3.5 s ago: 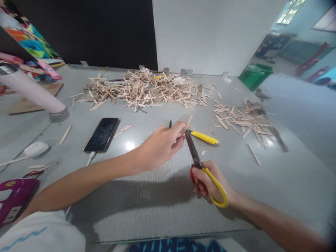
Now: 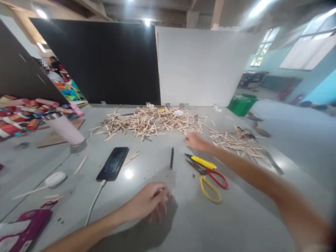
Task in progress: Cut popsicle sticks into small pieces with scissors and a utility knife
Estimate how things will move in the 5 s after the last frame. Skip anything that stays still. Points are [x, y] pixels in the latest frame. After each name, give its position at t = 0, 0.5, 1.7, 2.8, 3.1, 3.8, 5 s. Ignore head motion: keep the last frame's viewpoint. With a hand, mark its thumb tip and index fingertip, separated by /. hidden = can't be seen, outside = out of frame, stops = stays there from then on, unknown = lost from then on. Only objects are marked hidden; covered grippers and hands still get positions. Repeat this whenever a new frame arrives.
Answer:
black pen: [172, 158] [172, 158] [172, 158] [172, 158] [172, 158] [180, 160] [205, 171]
wooden popsicle stick: hidden hidden hidden [189, 183] [185, 178] [185, 178] [188, 179]
left hand: [176, 191]/[170, 199] [173, 178]/[167, 193] [174, 179]/[168, 192] [180, 187]/[184, 186] [177, 185]/[180, 174] [177, 182]/[177, 170] [178, 188]/[184, 183]
right hand: [181, 137]/[181, 134] [179, 149]/[179, 151] [229, 146]/[232, 140] [194, 172]/[188, 167] [201, 163]/[194, 159] [200, 165]/[193, 161] [200, 167]/[199, 168]

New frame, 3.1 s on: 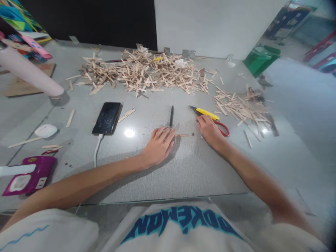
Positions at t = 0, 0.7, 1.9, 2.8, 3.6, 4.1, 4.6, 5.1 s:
black pen: [172, 116] [178, 118] [203, 130] [201, 133] [216, 125] [222, 120] [211, 124] [210, 123]
yellow utility knife: [205, 113] [205, 113] [205, 113] [205, 113] [205, 113] [215, 107] [220, 110] [220, 110]
wooden popsicle stick: [182, 135] [182, 135] [185, 136] [184, 142] hidden hidden [173, 154] [173, 154]
wooden popsicle stick with dark marks: [127, 115] [127, 115] [127, 115] [127, 115] [127, 115] [127, 115] [127, 115] [133, 110]
left hand: [173, 141]/[177, 132] [173, 139]/[174, 128] [174, 144]/[180, 140] [177, 149]/[182, 145] [178, 153]/[178, 157] [177, 150]/[178, 154] [159, 134]/[165, 136] [128, 115]/[130, 121]
right hand: [199, 123]/[192, 119] [197, 125]/[190, 121] [198, 127]/[196, 127] [181, 133]/[190, 141] [206, 117]/[202, 120] [219, 112]/[218, 114] [210, 115]/[207, 111] [207, 116]/[205, 116]

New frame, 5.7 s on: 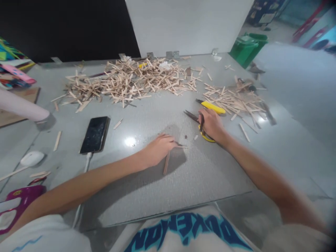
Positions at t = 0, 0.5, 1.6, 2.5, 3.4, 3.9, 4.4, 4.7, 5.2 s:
black pen: [202, 123] [202, 122] [202, 122] [202, 122] [208, 124] [193, 144] [192, 141] stops
wooden popsicle stick: [166, 164] [166, 164] [166, 164] [166, 164] [167, 164] [175, 150] stops
wooden popsicle stick with dark marks: [180, 147] [151, 98] hidden hidden [133, 113] stops
left hand: [169, 148]/[175, 151] [161, 104]/[163, 99] [163, 129]/[166, 132] [142, 129]/[142, 130] [163, 163]/[165, 164] [170, 162]/[174, 160] [168, 163]/[175, 159] stops
right hand: [198, 115]/[196, 115] [199, 115]/[196, 115] [198, 114]/[196, 115] [198, 113]/[196, 115] [194, 116]/[197, 121] [170, 149]/[181, 150] [169, 142]/[181, 150] stops

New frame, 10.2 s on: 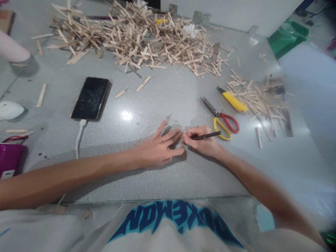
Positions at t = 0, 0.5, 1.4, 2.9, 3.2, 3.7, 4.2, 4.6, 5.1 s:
black pen: [205, 136] [206, 135] [206, 135] [205, 136] [206, 135] [218, 129] [210, 135] [220, 136] [203, 140]
wooden popsicle stick: [182, 142] [183, 142] [183, 142] [183, 142] [183, 142] [180, 140] [184, 137] [185, 126] [183, 146]
left hand: [172, 154]/[180, 152] [171, 155]/[181, 152] [172, 155]/[181, 152] [172, 154]/[181, 153] [171, 154]/[180, 152] [162, 135]/[175, 135] [168, 132]/[172, 135] [170, 126]/[169, 132] [177, 139]/[181, 134]
right hand: [181, 135]/[196, 143] [182, 132]/[193, 142] [183, 134]/[195, 143] [184, 135]/[195, 143] [182, 135]/[194, 144] [195, 117]/[198, 126] [190, 128]/[191, 133] [193, 125]/[193, 135] [178, 139]/[178, 145]

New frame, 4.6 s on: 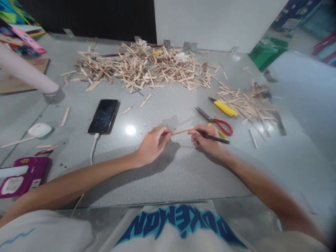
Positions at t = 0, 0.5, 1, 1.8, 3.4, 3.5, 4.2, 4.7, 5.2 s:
black pen: [213, 138] [200, 144] [204, 141] [209, 131] hidden hidden [196, 144] [212, 132] [209, 138]
wooden popsicle stick: [182, 132] [181, 149] [179, 141] [181, 132] [170, 120] hidden hidden hidden hidden
wooden popsicle stick: hidden hidden hidden hidden hidden hidden [181, 140] [189, 141] [182, 144]
left hand: [170, 133]/[169, 138] [176, 144]/[179, 139] [174, 138]/[173, 139] [173, 136]/[174, 139] [160, 131]/[170, 129] [161, 128]/[174, 125] [173, 142]/[179, 141] [180, 156]/[182, 156] [182, 153]/[181, 140]
right hand: [188, 131]/[191, 140] [178, 144]/[178, 150] [182, 139]/[186, 149] [188, 129]/[188, 139] [242, 108]/[242, 111] [241, 107]/[240, 110] [182, 140]/[183, 141] [195, 122]/[193, 134] [183, 138]/[192, 141]

